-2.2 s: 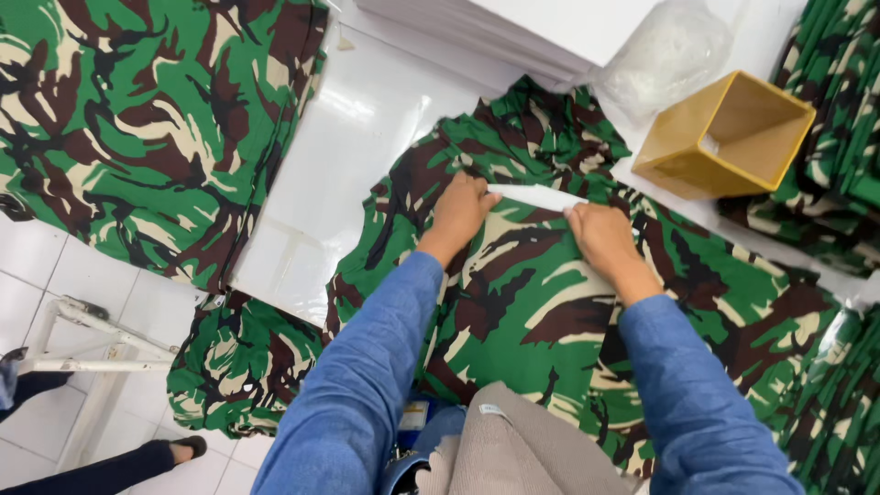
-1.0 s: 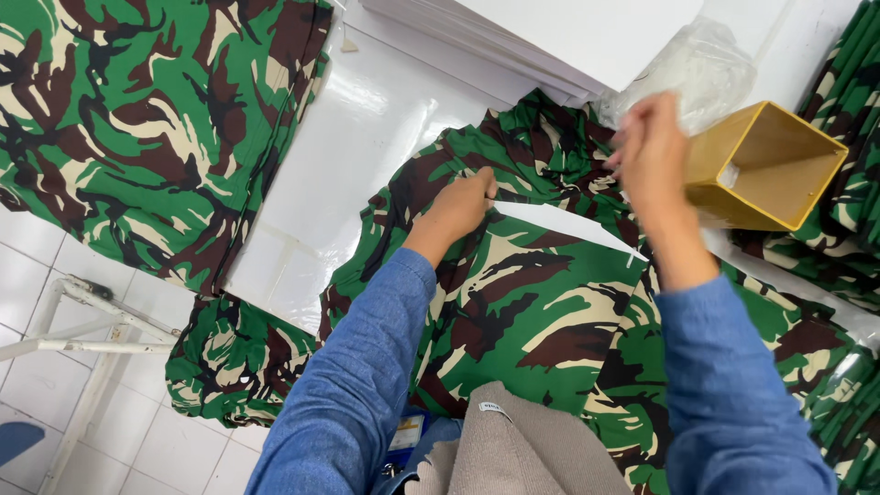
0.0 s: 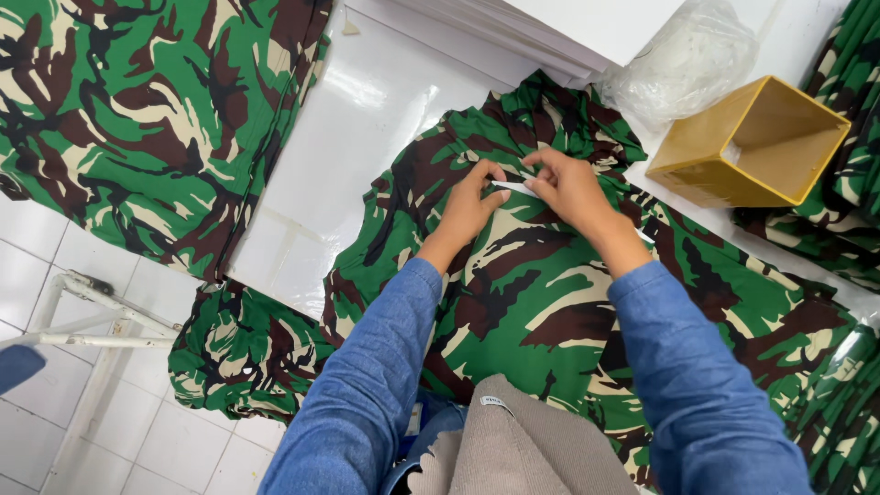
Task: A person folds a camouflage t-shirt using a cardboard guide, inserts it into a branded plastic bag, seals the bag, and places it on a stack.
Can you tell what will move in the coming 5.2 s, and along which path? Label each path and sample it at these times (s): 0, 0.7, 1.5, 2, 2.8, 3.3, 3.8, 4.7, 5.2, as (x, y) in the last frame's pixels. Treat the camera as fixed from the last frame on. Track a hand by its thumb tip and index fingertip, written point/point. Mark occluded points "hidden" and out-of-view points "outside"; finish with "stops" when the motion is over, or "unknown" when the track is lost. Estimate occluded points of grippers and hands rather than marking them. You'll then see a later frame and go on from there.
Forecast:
folded camouflage t-shirt with cardboard insert: (533, 300) (527, 305) (532, 313) (552, 335) outside outside hidden hidden hidden
camouflage t-shirt: (681, 296) (681, 296) (681, 296) (681, 296) (681, 296) (681, 296) (681, 296) (529, 311) (534, 308)
small clear plastic clip: (527, 175) (506, 171) (496, 191) (515, 195) outside hidden hidden hidden hidden
left hand: (505, 200)/(506, 187) (503, 200)/(503, 193) (501, 202)/(502, 196) (494, 282)/(495, 265) (530, 345)/(507, 377) outside/(784, 351) (655, 296)/(634, 312) (388, 253)/(374, 250) (362, 302)/(338, 287)
right hand: (533, 191)/(528, 171) (517, 175)/(517, 180) (494, 193)/(506, 197) (589, 349)/(604, 338) outside unknown

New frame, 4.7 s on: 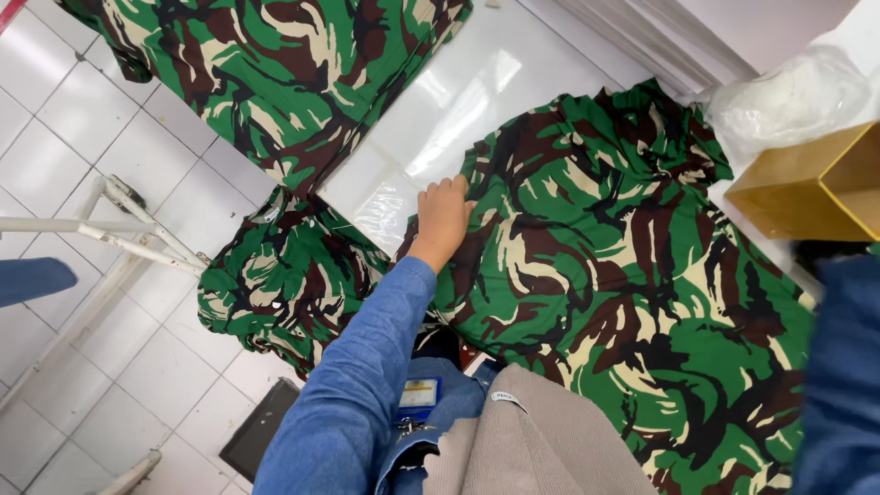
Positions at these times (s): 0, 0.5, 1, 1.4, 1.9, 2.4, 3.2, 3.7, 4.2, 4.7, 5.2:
camouflage t-shirt: (605, 282) (609, 280) (583, 199) (591, 203) (604, 208) (658, 297) (657, 293) (658, 306) (637, 350) (616, 324) (595, 300)
white cardboard guide: hidden hidden (589, 286) (589, 286) (621, 314) (546, 240) (511, 234) (525, 235) (548, 227) (545, 219) (548, 206)
left hand: (474, 208)/(463, 201) (442, 245)/(421, 227) (403, 251)/(407, 260) (467, 176)/(463, 158) (487, 145)/(472, 148) (404, 208)/(404, 206) (409, 248)/(411, 254) (422, 282)/(433, 282) (498, 281)/(507, 239) (504, 239)/(488, 227) (507, 232)/(488, 216)

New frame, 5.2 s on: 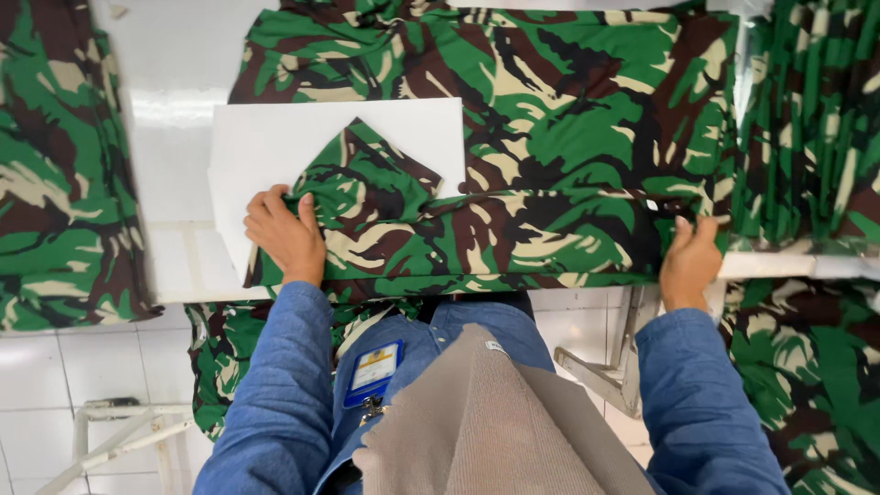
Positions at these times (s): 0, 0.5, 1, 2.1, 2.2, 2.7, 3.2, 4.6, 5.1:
camouflage t-shirt: (488, 179) (528, 181) (508, 200) (486, 184) (494, 183) (498, 180) (495, 180) (484, 191) (494, 188)
white cardboard guide: (334, 144) (337, 144) (301, 141) (226, 153) (210, 168) stops
left hand: (311, 198)/(290, 197) (316, 202)/(285, 189) (253, 141)/(235, 127) (231, 163)/(206, 147) (266, 208)/(252, 198) (286, 215)/(272, 212) (269, 193)/(267, 191) (276, 199)/(255, 204) (275, 196)/(255, 194)
right hand: (694, 227)/(707, 228) (374, 171)/(391, 137) outside (313, 220)/(314, 200) (310, 218)/(306, 176) (313, 212)/(310, 211) (292, 212)/(289, 211) outside unknown

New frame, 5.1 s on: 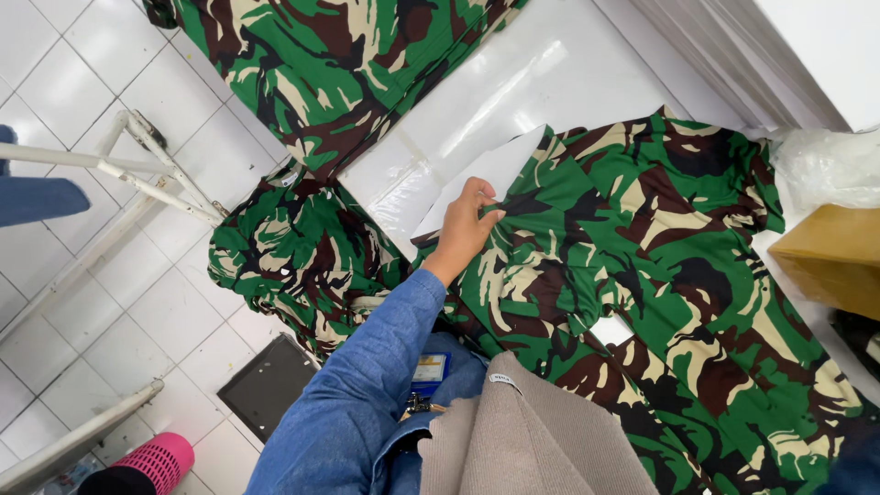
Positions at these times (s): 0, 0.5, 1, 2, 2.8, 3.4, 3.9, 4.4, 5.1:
camouflage t-shirt: (619, 351) (588, 348) (595, 351) (580, 361) (627, 357) (622, 376) (612, 374) (539, 278) (666, 395)
white cardboard guide: (492, 168) (487, 171) (485, 169) (498, 171) (469, 185) stops
small clear plastic clip: hidden hidden (523, 208) (498, 209) (496, 210) (496, 210) (496, 210) hidden hidden
left hand: (500, 221)/(490, 206) (499, 223)/(487, 205) (498, 222)/(487, 204) (498, 225)/(483, 199) (600, 315)/(643, 308) (602, 386)/(645, 348) (595, 371)/(632, 345) (477, 305)/(454, 280) (690, 414)/(724, 446)

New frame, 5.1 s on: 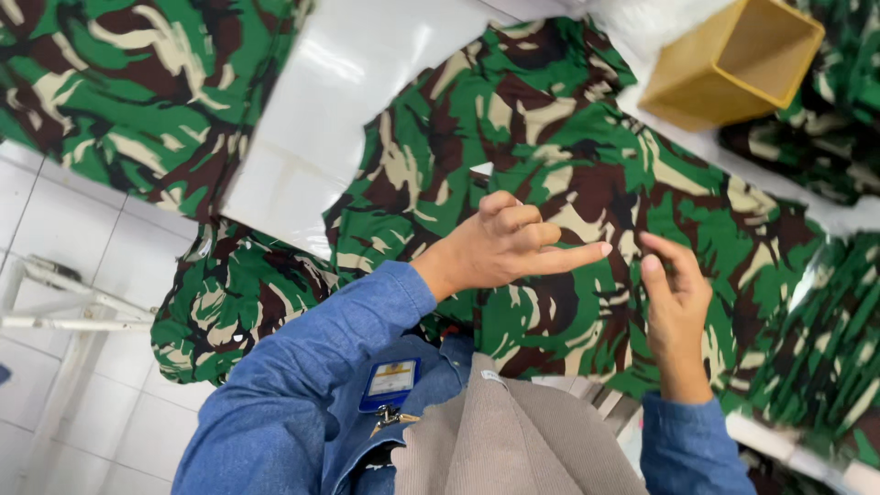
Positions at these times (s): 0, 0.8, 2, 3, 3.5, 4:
camouflage t-shirt: (557, 268) (557, 268) (538, 231) (536, 247) (540, 226) (539, 238)
white cardboard guide: (481, 169) (481, 169) hidden (625, 149) (607, 137) (618, 144)
left hand: (560, 247)/(600, 259) (570, 289)/(573, 265) (482, 135)/(470, 127) (609, 191)/(608, 153) (605, 171)/(602, 167) (608, 172)/(610, 170)
right hand: (641, 276)/(647, 248) (596, 285)/(608, 262) (621, 139)/(632, 139) (616, 170)/(627, 173) outside outside

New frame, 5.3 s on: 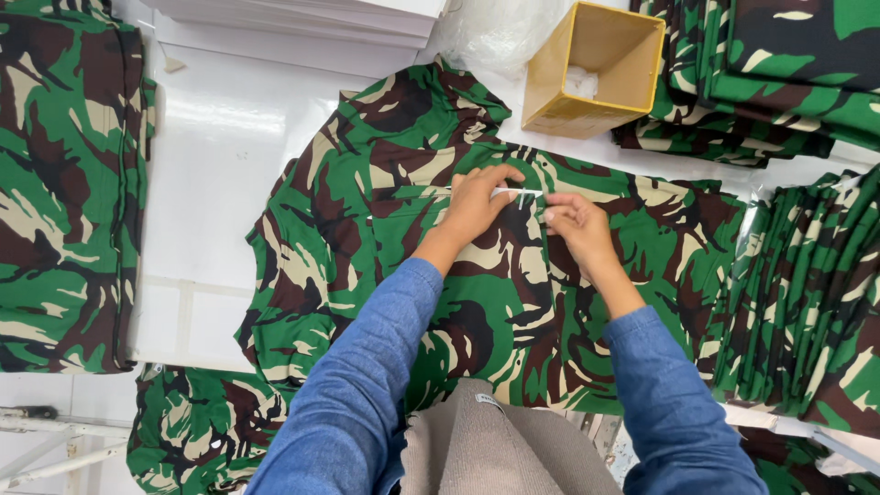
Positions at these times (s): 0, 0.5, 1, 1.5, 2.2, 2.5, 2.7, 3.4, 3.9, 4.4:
white cardboard guide: (520, 191) (510, 189) (469, 188) (430, 199) (444, 195) (441, 195) (444, 196) (468, 194) (471, 189) (463, 187)
small clear plastic clip: (542, 209) (523, 195) hidden hidden (520, 194) stops
small clear plastic clip: hidden hidden hidden hidden hidden hidden (424, 137) (356, 186) (369, 207) (386, 209)
left hand: (518, 204)/(523, 189) (516, 200)/(518, 191) (407, 246)/(392, 220) (386, 250)/(374, 250) (386, 233)/(381, 220) (386, 227)/(382, 218) (380, 228)/(380, 216) (381, 229)/(381, 220) (380, 223)/(378, 216) (387, 237)/(361, 209)
right hand: (548, 224)/(551, 205) (535, 205)/(532, 197) (459, 235)/(459, 206) (460, 206)/(480, 212) (482, 10)/(486, 16) (479, 3)/(495, 4) (427, 128)/(419, 124) (392, 200)/(369, 192) (372, 211)/(373, 208) (424, 256)/(423, 210)

